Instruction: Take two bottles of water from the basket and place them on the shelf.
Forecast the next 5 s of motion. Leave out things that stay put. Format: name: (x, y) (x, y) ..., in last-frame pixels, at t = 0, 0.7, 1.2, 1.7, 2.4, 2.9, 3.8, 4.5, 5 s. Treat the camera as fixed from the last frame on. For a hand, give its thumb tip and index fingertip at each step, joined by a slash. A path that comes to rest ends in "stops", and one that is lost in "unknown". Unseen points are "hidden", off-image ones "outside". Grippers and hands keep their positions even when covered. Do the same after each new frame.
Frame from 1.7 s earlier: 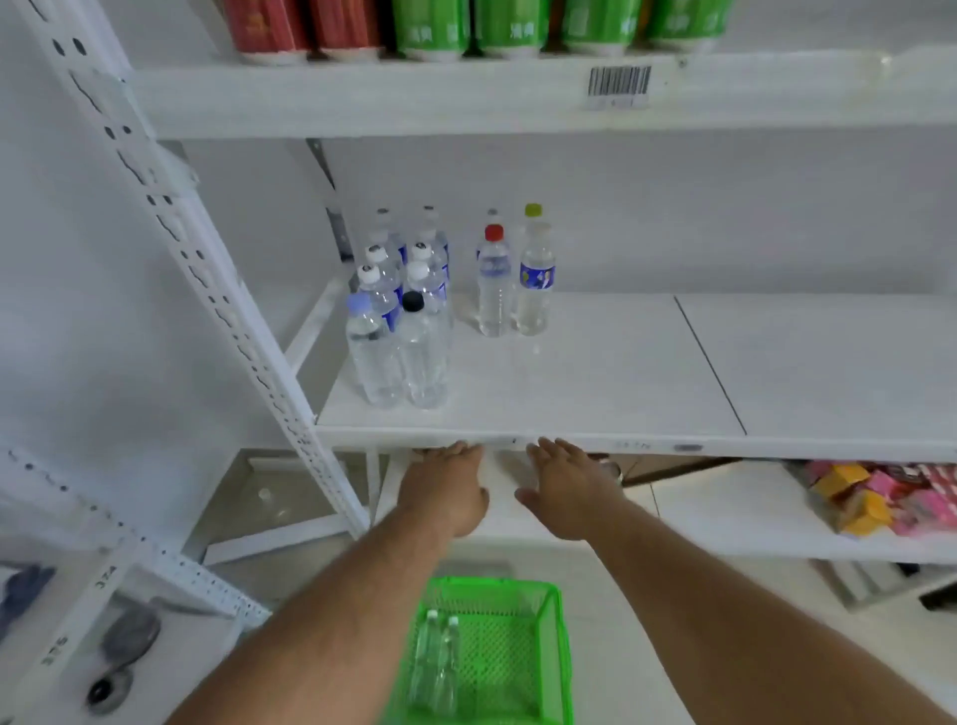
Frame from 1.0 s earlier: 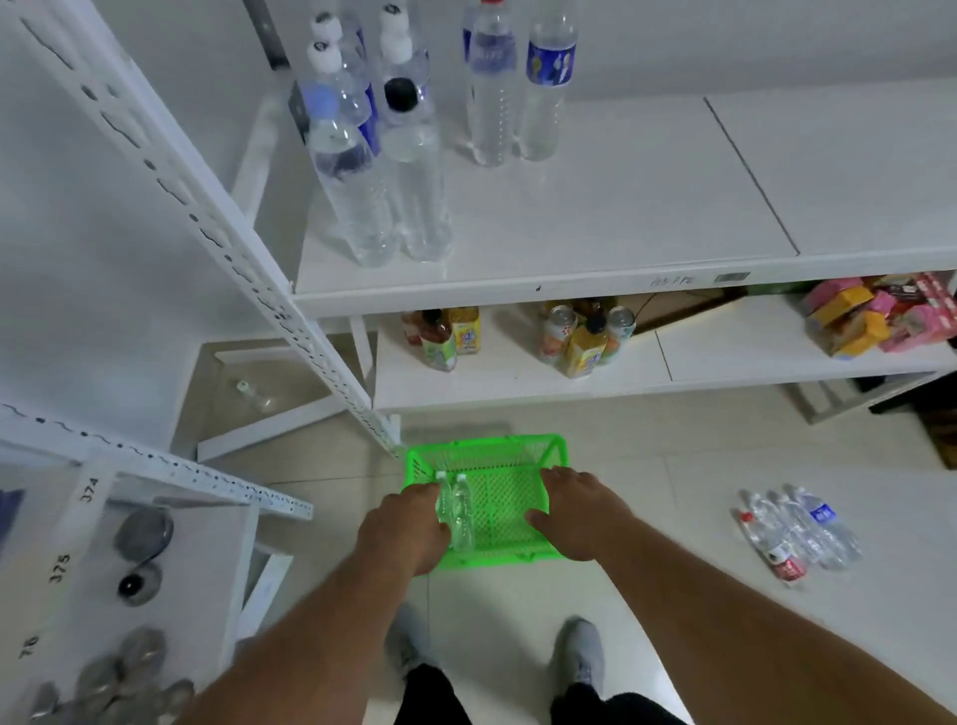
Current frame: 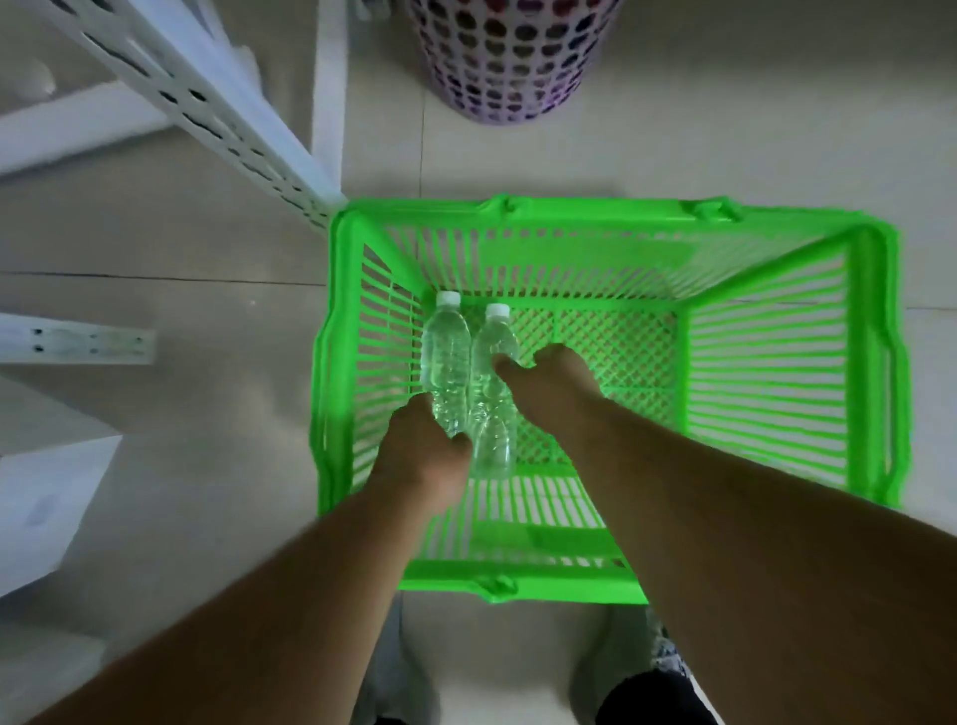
clear water bottle with white cap: (446, 371) (493, 373) (495, 384) hidden hidden hidden hidden hidden hidden
clear water bottle with white cap: (493, 392) (541, 392) (574, 391) hidden hidden hidden hidden hidden hidden
left hand: (463, 432)/(426, 393) (516, 404)/(471, 391) (529, 438)/(490, 413) unknown
right hand: (493, 354)/(536, 361) (517, 344)/(542, 362) (565, 340)/(593, 359) unknown

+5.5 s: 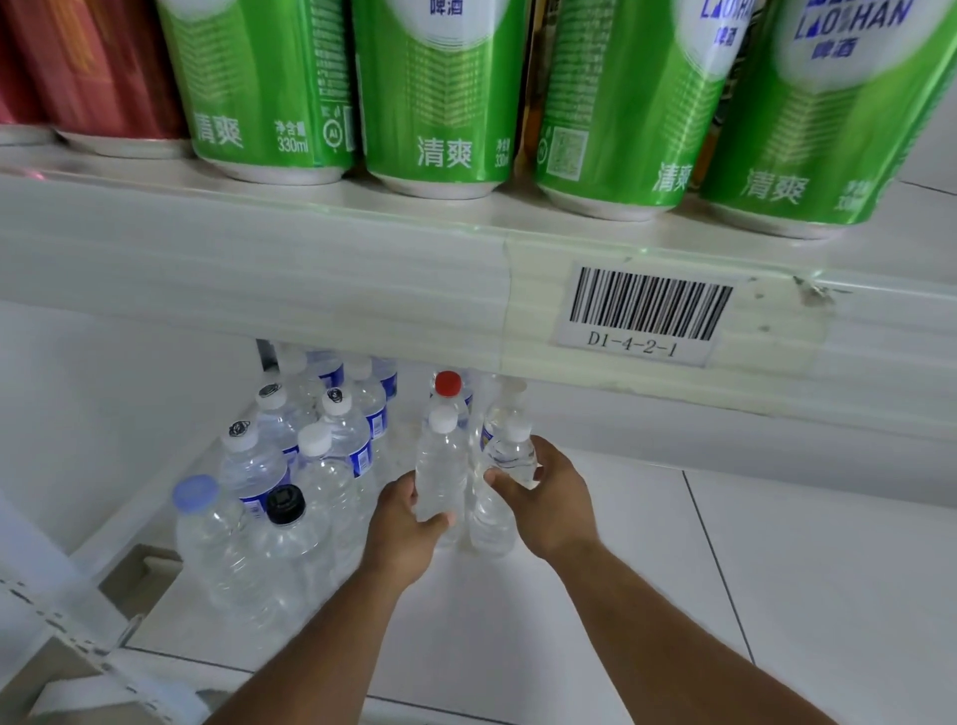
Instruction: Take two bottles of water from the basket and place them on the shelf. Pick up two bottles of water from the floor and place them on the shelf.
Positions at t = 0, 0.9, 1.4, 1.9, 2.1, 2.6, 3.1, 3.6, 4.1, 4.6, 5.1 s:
left hand: (456, 517)/(432, 478) (455, 532)/(428, 479) (427, 630)/(418, 542) outside/(487, 706) outside outside outside outside outside outside outside
right hand: (491, 472)/(505, 445) (494, 490)/(533, 451) (449, 614)/(495, 580) outside outside unknown

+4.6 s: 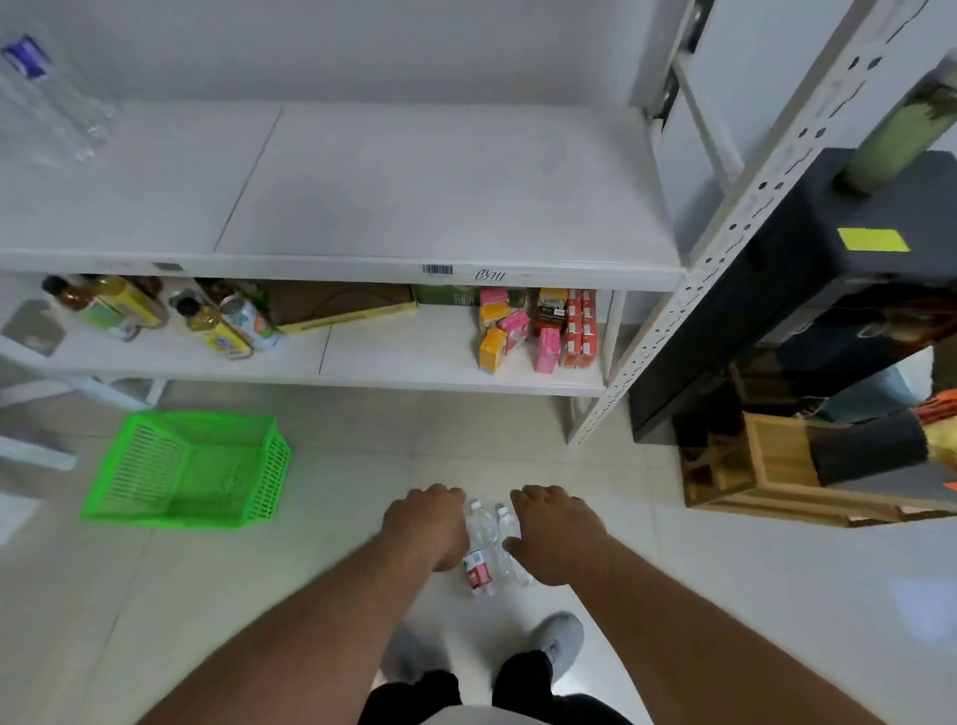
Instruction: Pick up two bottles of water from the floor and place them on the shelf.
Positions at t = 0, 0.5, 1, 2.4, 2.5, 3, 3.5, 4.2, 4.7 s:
red-capped water bottle with red label: (476, 565) (476, 565) (476, 565) (455, 561) (449, 558) (345, 519) outside outside outside
tall clear water bottle with white cap: (484, 538) (484, 538) (484, 538) (474, 539) (469, 534) (373, 463) outside outside outside
left hand: (457, 531)/(457, 494) (404, 591)/(396, 553) (428, 569)/(412, 556) (467, 569)/(459, 567) (461, 567)/(452, 565) (372, 534)/(351, 524) outside outside outside
right hand: (504, 537)/(517, 500) (457, 587)/(472, 541) (467, 541)/(479, 523) (462, 529)/(475, 526) (458, 525)/(469, 522) (354, 462)/(366, 442) outside outside outside

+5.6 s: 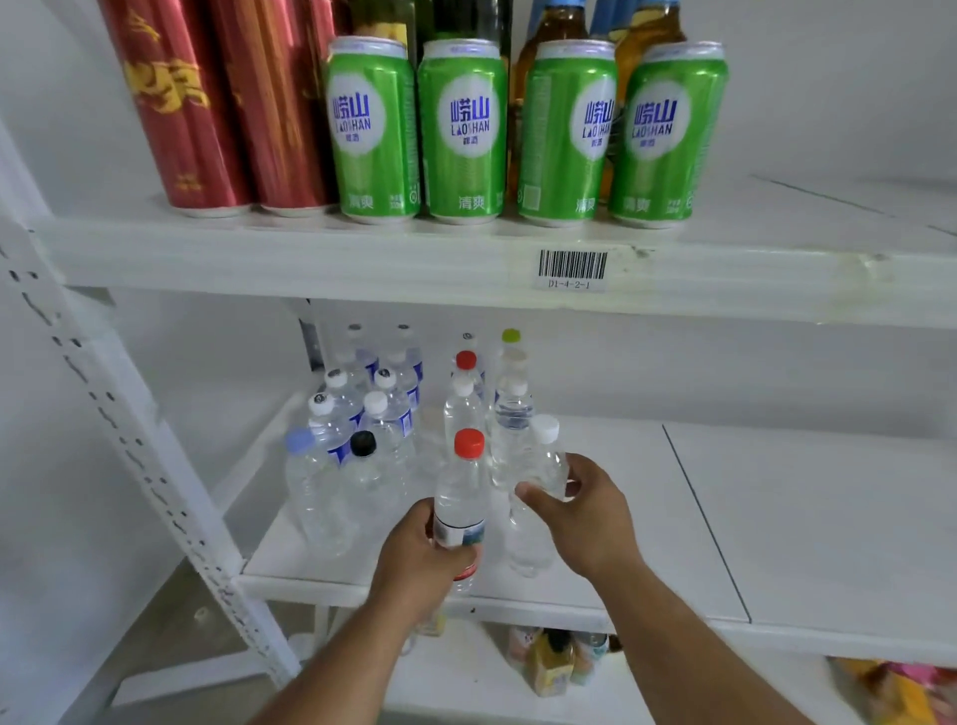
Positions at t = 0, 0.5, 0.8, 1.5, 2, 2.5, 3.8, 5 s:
red-capped water bottle with red label: (462, 508) (459, 469) (461, 465) stops
tall clear water bottle with white cap: (535, 495) (518, 471) (516, 461) stops
left hand: (479, 551)/(462, 515) (480, 503)/(459, 472) (478, 497)/(461, 464) (482, 514)/(463, 485) (541, 632)/(545, 570) outside outside outside
right hand: (521, 484)/(541, 466) (506, 463)/(523, 443) (505, 454)/(524, 433) (512, 483)/(548, 453) (577, 632)/(620, 590) outside outside outside

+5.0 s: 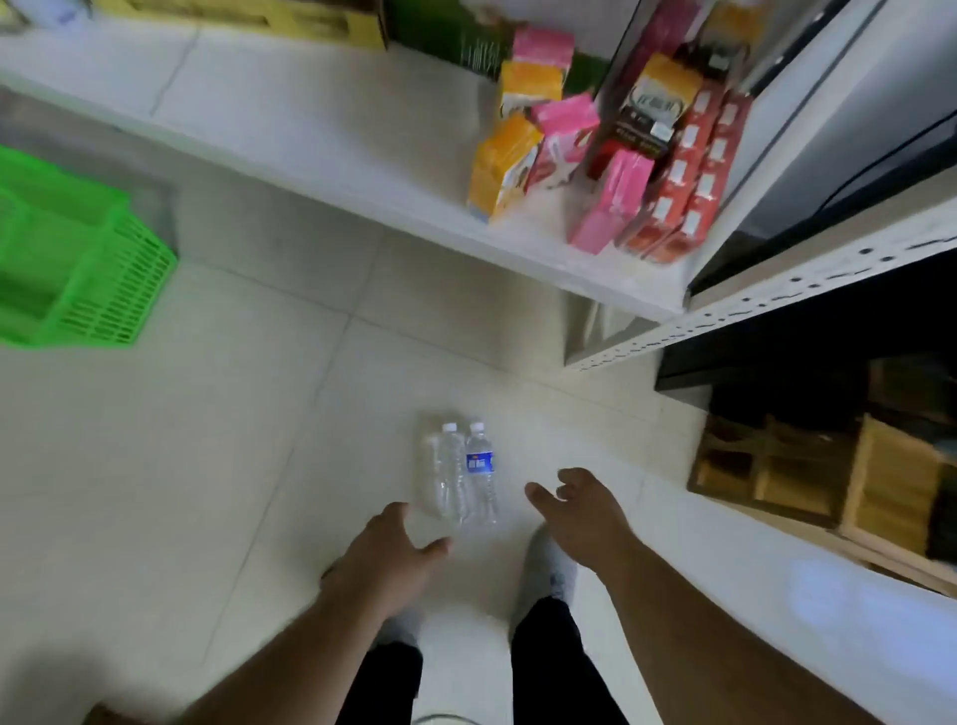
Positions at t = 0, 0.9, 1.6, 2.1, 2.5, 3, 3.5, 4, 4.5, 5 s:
ribbed clear water bottle with white cap: (450, 474) (442, 475) (385, 462) hidden hidden hidden hidden hidden hidden hidden
water bottle with blue label: (480, 471) (485, 476) (445, 417) hidden hidden hidden hidden hidden hidden hidden
left hand: (455, 534)/(406, 501) (458, 493)/(440, 489) (403, 479)/(392, 475) unknown
right hand: (527, 486)/(558, 473) (474, 461)/(486, 462) (435, 402)/(447, 403) unknown

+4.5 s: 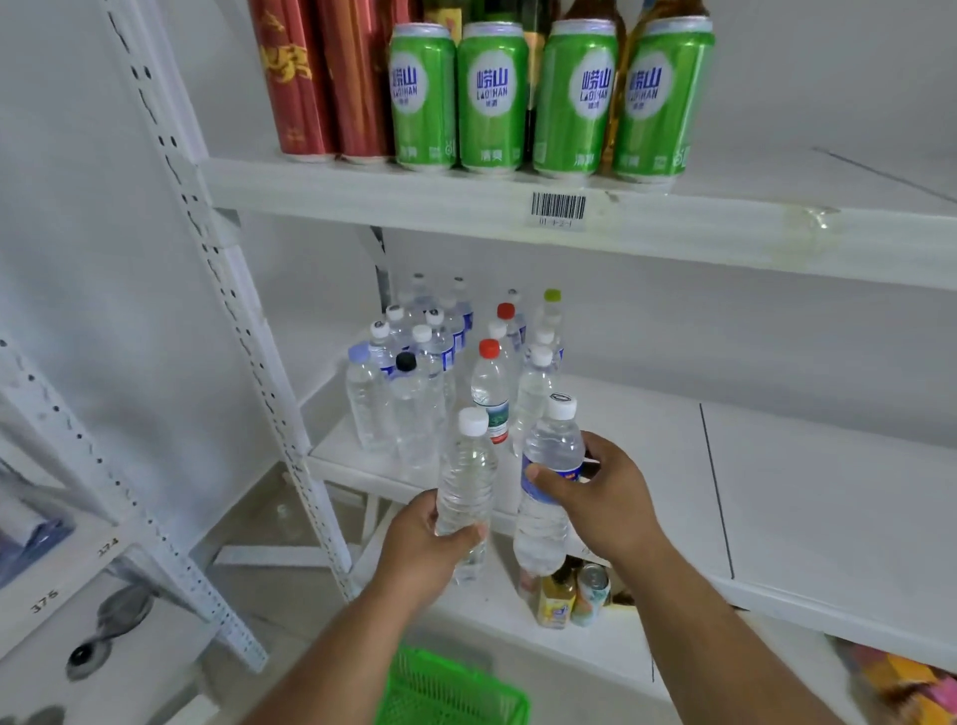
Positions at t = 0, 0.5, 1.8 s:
ribbed clear water bottle with white cap: (465, 493) (482, 437) (483, 422)
water bottle with blue label: (547, 484) (542, 434) (527, 423)
left hand: (481, 533)/(472, 510) (493, 468)/(481, 445) (488, 452)/(475, 425)
right hand: (535, 475)/(544, 451) (527, 434)/(540, 412) (510, 435)/(537, 414)

